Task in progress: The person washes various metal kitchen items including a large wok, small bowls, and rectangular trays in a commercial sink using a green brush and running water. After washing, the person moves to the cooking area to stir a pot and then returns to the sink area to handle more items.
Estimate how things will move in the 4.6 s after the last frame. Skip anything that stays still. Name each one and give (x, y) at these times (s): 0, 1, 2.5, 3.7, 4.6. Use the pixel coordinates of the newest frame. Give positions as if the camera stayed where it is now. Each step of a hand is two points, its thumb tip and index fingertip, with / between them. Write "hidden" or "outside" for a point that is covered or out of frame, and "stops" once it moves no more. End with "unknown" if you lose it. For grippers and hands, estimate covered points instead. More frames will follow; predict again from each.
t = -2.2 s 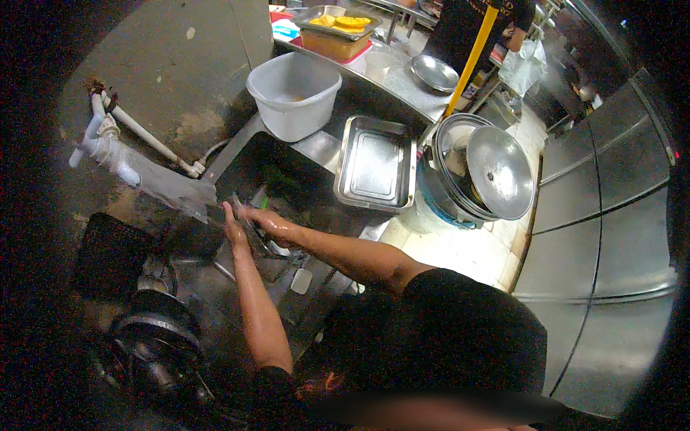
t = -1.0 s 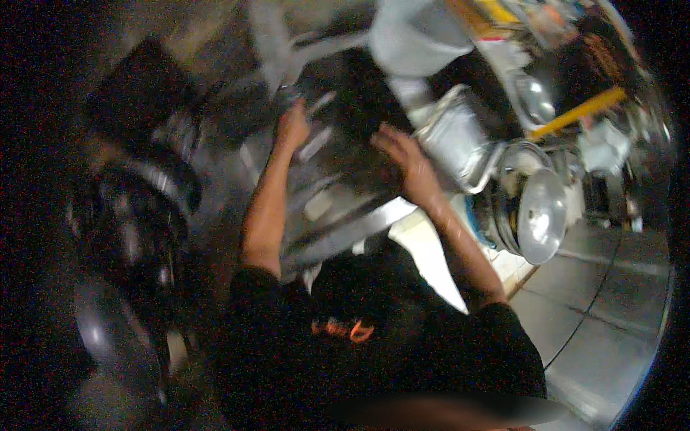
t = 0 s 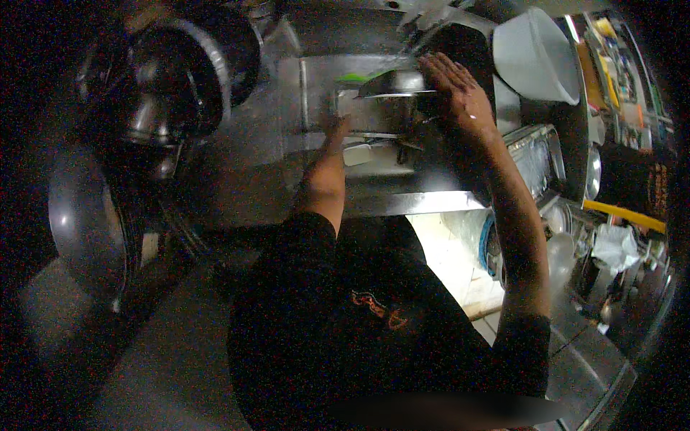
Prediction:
rectangular steel tray: (397, 86) (525, 139) (527, 167) hidden hidden
rectangular steel tray: (374, 115) (403, 76) (437, 77) (527, 167) (527, 167)
rectangular steel tray: hidden (372, 113) (372, 113) (372, 113) (389, 79)
left hand: (345, 125)/(339, 126) (361, 53)/(361, 39) (400, 53)/(415, 29) (327, 131)/(321, 124) (379, 56)/(387, 44)
right hand: (441, 89)/(423, 61) (582, 163)/(579, 160) (495, 213)/(505, 190) (524, 232)/(535, 226) (523, 245)/(528, 235)

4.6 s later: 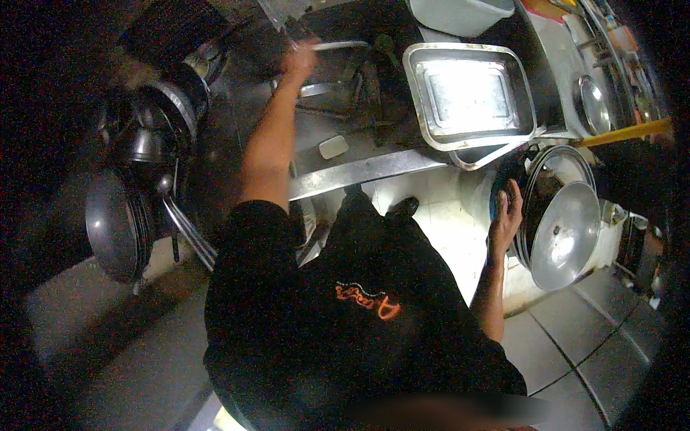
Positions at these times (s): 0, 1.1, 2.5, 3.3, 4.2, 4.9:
rectangular steel tray: (470, 97) (477, 105) (472, 111) hidden hidden hidden
rectangular steel tray: (332, 71) (333, 57) (407, 27) (506, 136) (478, 114) (487, 90)
rectangular steel tray: (327, 102) (327, 102) (327, 102) (327, 96) (335, 59) (328, 74)
left hand: (312, 55)/(317, 43) (313, 51)/(324, 38) (363, 99)/(334, 59) (312, 91)/(305, 90) (316, 55)/(316, 31) (308, 46)/(314, 19)
right hand: (504, 194)/(511, 182) (508, 131)/(508, 128) (518, 134)/(511, 127) (508, 151)/(515, 144) (501, 136)/(493, 133) (513, 119)/(520, 117)

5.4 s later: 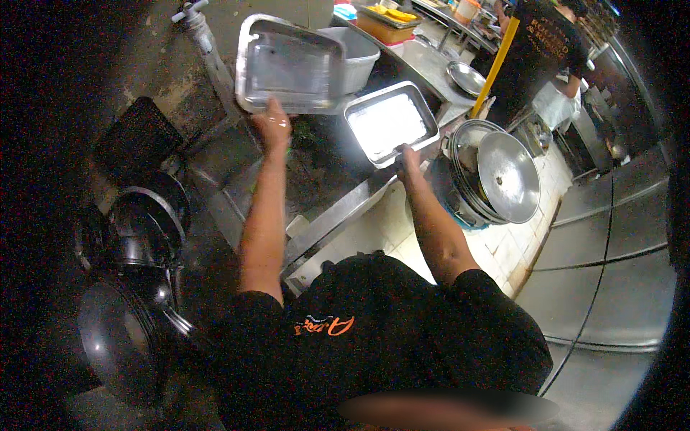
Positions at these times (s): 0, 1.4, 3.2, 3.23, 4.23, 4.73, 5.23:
rectangular steel tray: (290, 67) (401, 133) (399, 71) stops
bunch of long steel ladles: (185, 329) (185, 329) (185, 329) (185, 329) (193, 315) (220, 250) (253, 144)
left hand: (280, 100)/(270, 104) (361, 125)/(356, 110) (218, 291)/(204, 304) (214, 299)/(201, 311) (216, 312)/(204, 319) (240, 259)/(230, 252) (263, 141)/(249, 132)
right hand: (403, 144)/(401, 145) (416, 152)/(434, 155) (486, 84)/(481, 67) (477, 81)/(470, 64) (242, 123)/(238, 126) (228, 147)/(220, 135) (291, 163)/(283, 158)

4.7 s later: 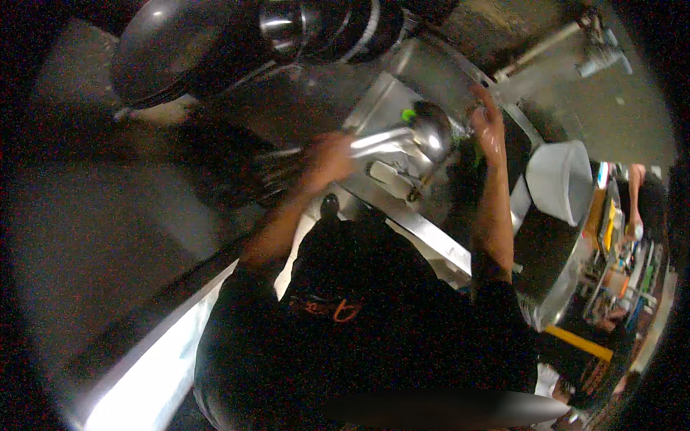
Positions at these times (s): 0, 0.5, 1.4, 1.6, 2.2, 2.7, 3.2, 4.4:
bunch of long steel ladles: (356, 148) (474, 126) (457, 111) (455, 109) (458, 122) (473, 126) (468, 131) (471, 138)
left hand: (348, 160)/(351, 145) (475, 136)/(480, 117) (469, 115)/(450, 95) (457, 121)/(449, 102) (451, 119)/(443, 107) (478, 125)/(464, 109) (471, 142)/(464, 112) (480, 106)/(460, 92)
right hand: (464, 106)/(471, 89) (454, 158)/(456, 147) (441, 120)/(439, 110) (440, 120)/(439, 110) (450, 120)/(448, 109) (467, 136)/(465, 129) (451, 129)/(454, 117) (456, 120)/(474, 99)

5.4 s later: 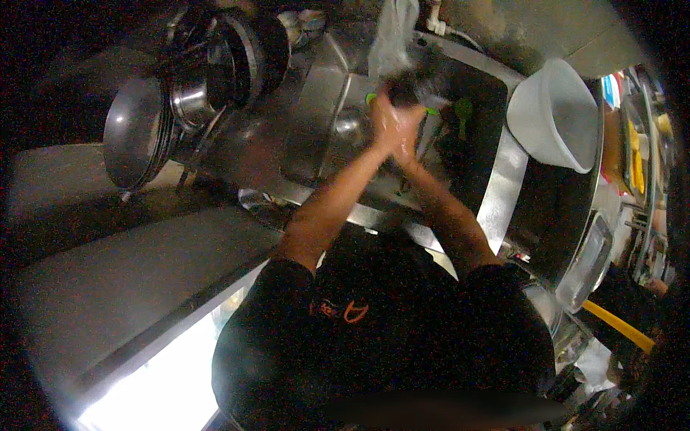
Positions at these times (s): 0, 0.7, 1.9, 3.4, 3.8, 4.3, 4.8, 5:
bunch of long steel ladles: (388, 110) (443, 129) (440, 369) outside (553, 430) (571, 424) (587, 410) (600, 405)
left hand: (422, 103)/(403, 84) (478, 151)/(482, 112) unknown
right hand: (379, 124)/(402, 101) (417, 131)/(433, 112) (402, 352)/(413, 350) (434, 421)/(434, 419) (461, 427)/(460, 425) (557, 417)/(559, 410) (583, 412)/(586, 405) (599, 406)/(602, 399)

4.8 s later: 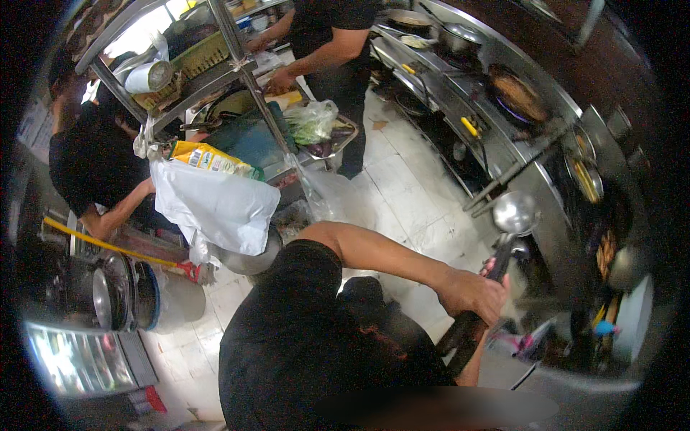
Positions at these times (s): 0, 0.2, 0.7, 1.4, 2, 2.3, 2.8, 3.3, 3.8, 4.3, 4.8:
bunch of long steel ladles: (494, 278) (525, 209) (517, 118) (418, 17) outside (375, 7) (381, 18) (375, 17) stops
left hand: (469, 321)/(484, 325) (488, 237)/(518, 232) (512, 143)/(505, 123) (426, 39)/(418, 33) (379, 5)/(370, 1) (378, 12)/(370, 10) (379, 26)/(374, 19) (372, 24)/(367, 15) (342, 52)/(332, 50) (344, 76)/(336, 79) (329, 4)/(320, 4)
right hand: (510, 287)/(496, 268) (538, 213)/(525, 197) (519, 119)/(525, 115) (422, 30)/(426, 25) (430, 49)/(431, 50) (426, 46)/(430, 52) (422, 46)/(427, 53) (433, 71)/(437, 75) (428, 64)/(430, 70) (409, 26)/(409, 34) (377, 7)/(372, 14)

